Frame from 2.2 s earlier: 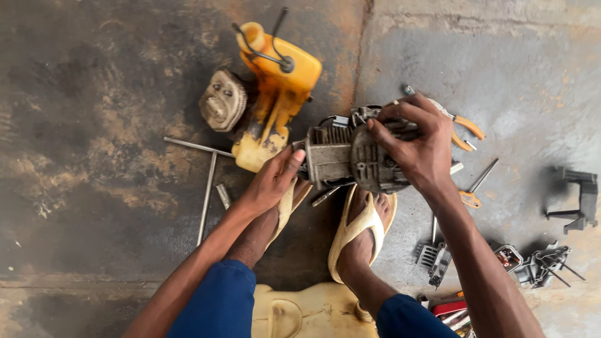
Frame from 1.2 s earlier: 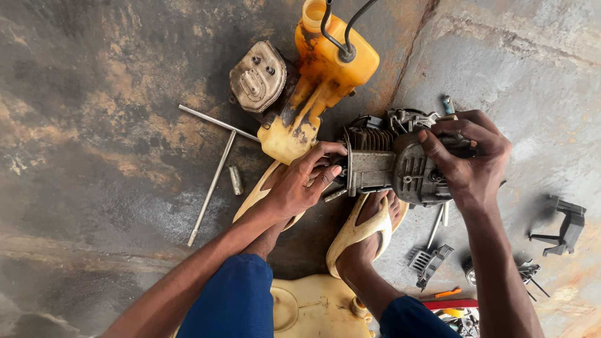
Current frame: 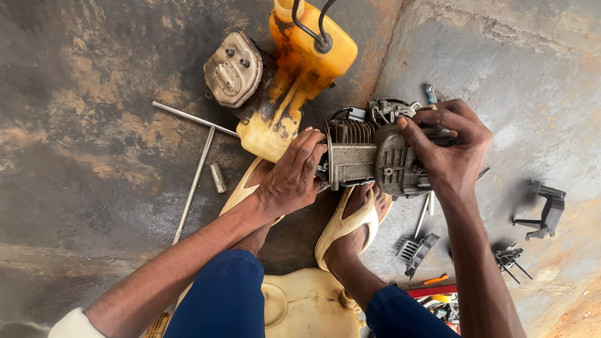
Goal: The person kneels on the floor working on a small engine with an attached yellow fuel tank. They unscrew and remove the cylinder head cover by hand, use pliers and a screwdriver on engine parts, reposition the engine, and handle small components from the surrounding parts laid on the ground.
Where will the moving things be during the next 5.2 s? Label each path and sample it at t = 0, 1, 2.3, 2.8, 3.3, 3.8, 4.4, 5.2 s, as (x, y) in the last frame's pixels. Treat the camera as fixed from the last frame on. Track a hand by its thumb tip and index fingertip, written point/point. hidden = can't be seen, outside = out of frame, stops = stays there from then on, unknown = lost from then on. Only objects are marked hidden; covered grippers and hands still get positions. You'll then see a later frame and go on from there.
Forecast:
small grey metal engine: (380, 153) (380, 151) (381, 154) (387, 149) (391, 150) (395, 145) stops
left hand: (310, 173)/(322, 142) (310, 161)/(329, 124) (309, 169)/(317, 131) (311, 164)/(329, 128) (317, 166)/(334, 129) (322, 168)/(335, 129) stops
right hand: (403, 124)/(414, 118) (415, 117)/(421, 117) (466, 163)/(470, 157) (465, 161)/(478, 153) (465, 197)/(459, 196) (347, 176)/(340, 162) (344, 179)/(334, 160) (331, 174)/(329, 159)

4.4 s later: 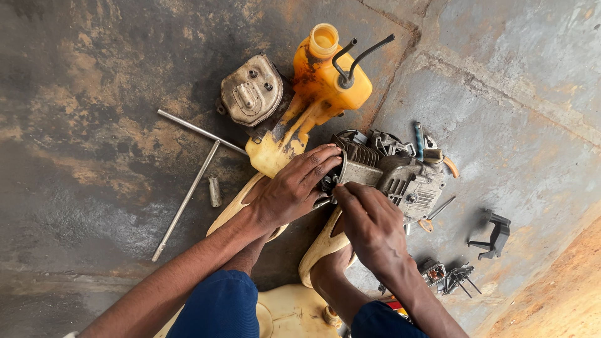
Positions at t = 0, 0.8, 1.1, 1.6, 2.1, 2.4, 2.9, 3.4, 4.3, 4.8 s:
orange-handled pliers: (443, 159) (443, 159) (443, 159) (443, 159) (443, 159) (441, 161) (481, 229) (375, 229) (394, 260) (363, 206)
left hand: (316, 187)/(339, 159) (319, 190)/(339, 161) (320, 190)/(339, 160) (322, 193)/(339, 161) (315, 186)/(336, 160) (313, 181)/(335, 161) (317, 184)/(337, 158) (323, 180)/(339, 153) (328, 183)/(341, 154) (328, 187)/(340, 156)
right hand: (345, 206)/(339, 187) (334, 200)/(334, 186) (341, 193)/(342, 184) (337, 191)/(339, 182) (458, 177)/(487, 143) (428, 182)/(450, 157) (450, 245)/(451, 238) (356, 219)/(384, 219) (366, 234)/(392, 240) (352, 226)/(373, 221)

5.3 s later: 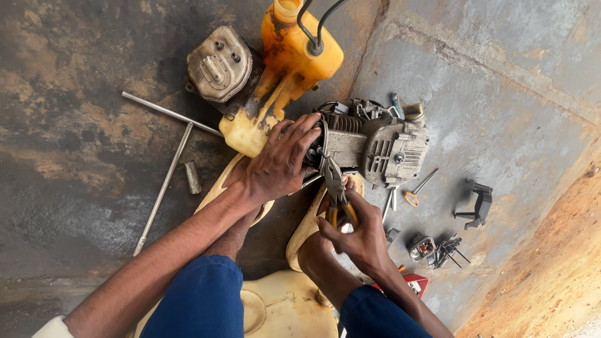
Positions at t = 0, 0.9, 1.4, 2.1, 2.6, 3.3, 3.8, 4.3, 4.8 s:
orange-handled pliers: (338, 192) (375, 225) (341, 180) (345, 189) (364, 205) (368, 215) (350, 197) (365, 187) (351, 182)
right hand: (318, 222)/(329, 206) (338, 206)/(362, 198) (329, 199)/(344, 186) (331, 208)/(349, 196) (346, 209)/(357, 196) (344, 213)/(356, 202) (337, 207)/(353, 200) (348, 198)/(371, 181) (342, 203)/(354, 183)

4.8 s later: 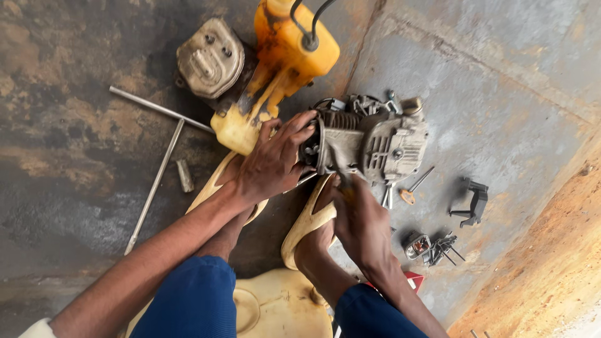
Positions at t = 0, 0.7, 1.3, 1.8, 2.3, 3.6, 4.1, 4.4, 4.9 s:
orange-handled pliers: (346, 180) (346, 177) (322, 203) (352, 218) (336, 198) (345, 202) (342, 204) (329, 204) (353, 216)
left hand: (312, 171)/(309, 133) (309, 170)/(309, 134) (310, 184)/(314, 149) (319, 178)/(315, 146) stops
right hand: (337, 201)/(349, 181) (337, 202)/(350, 186) (330, 234)/(333, 211) (340, 229)/(357, 208) (339, 233)/(345, 208) (336, 222)/(343, 208) (336, 223)/(344, 207) (329, 227)/(333, 210) (339, 223)/(349, 205)

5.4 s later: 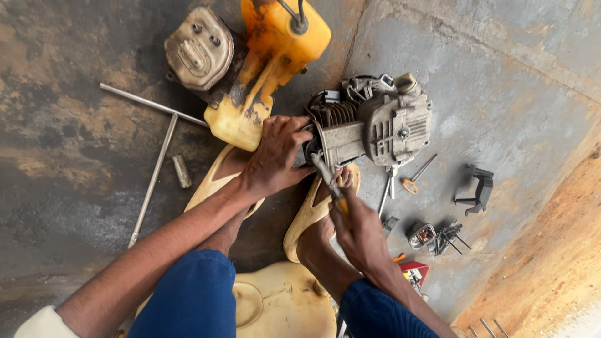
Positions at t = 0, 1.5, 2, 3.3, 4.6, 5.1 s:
orange-handled pliers: (332, 186) (405, 207) (390, 204) (331, 215) (344, 235) (338, 229)
metal tube socket: (181, 171) (267, 168) (299, 160) (299, 171) stops
left hand: (314, 168)/(310, 135) (262, 181)/(262, 151) (298, 169)/(305, 155) (282, 184)/(295, 165) (283, 184)/(298, 164) (285, 184)/(300, 164)
right hand: (334, 212)/(342, 186) (384, 217)/(387, 212) (372, 215)/(376, 207) (339, 235)/(347, 201) (355, 240)/(366, 217) (349, 239)/(358, 214)

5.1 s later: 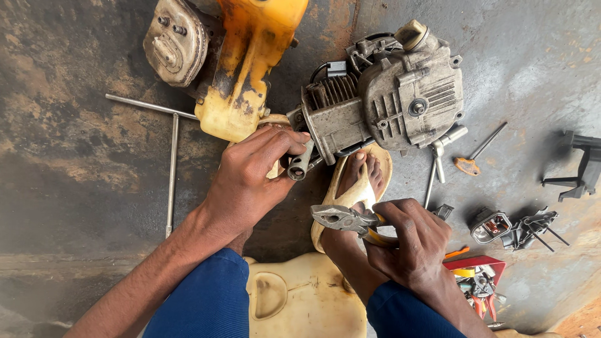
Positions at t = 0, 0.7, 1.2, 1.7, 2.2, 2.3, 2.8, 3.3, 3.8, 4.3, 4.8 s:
orange-handled pliers: (357, 223) (361, 234) (347, 220) (346, 220) (415, 288) (348, 179) (389, 198) (376, 199) (353, 199) (384, 187) (390, 196)
right hand: (375, 233)/(378, 205) (368, 230)/(379, 206) (375, 235)/(366, 205) (373, 238)/(364, 206) (374, 217)/(382, 197) (378, 201)/(387, 188) (398, 216)/(409, 193) (390, 220)/(396, 195) (368, 216)/(378, 190) (386, 203)/(403, 183) (386, 208)/(404, 188)

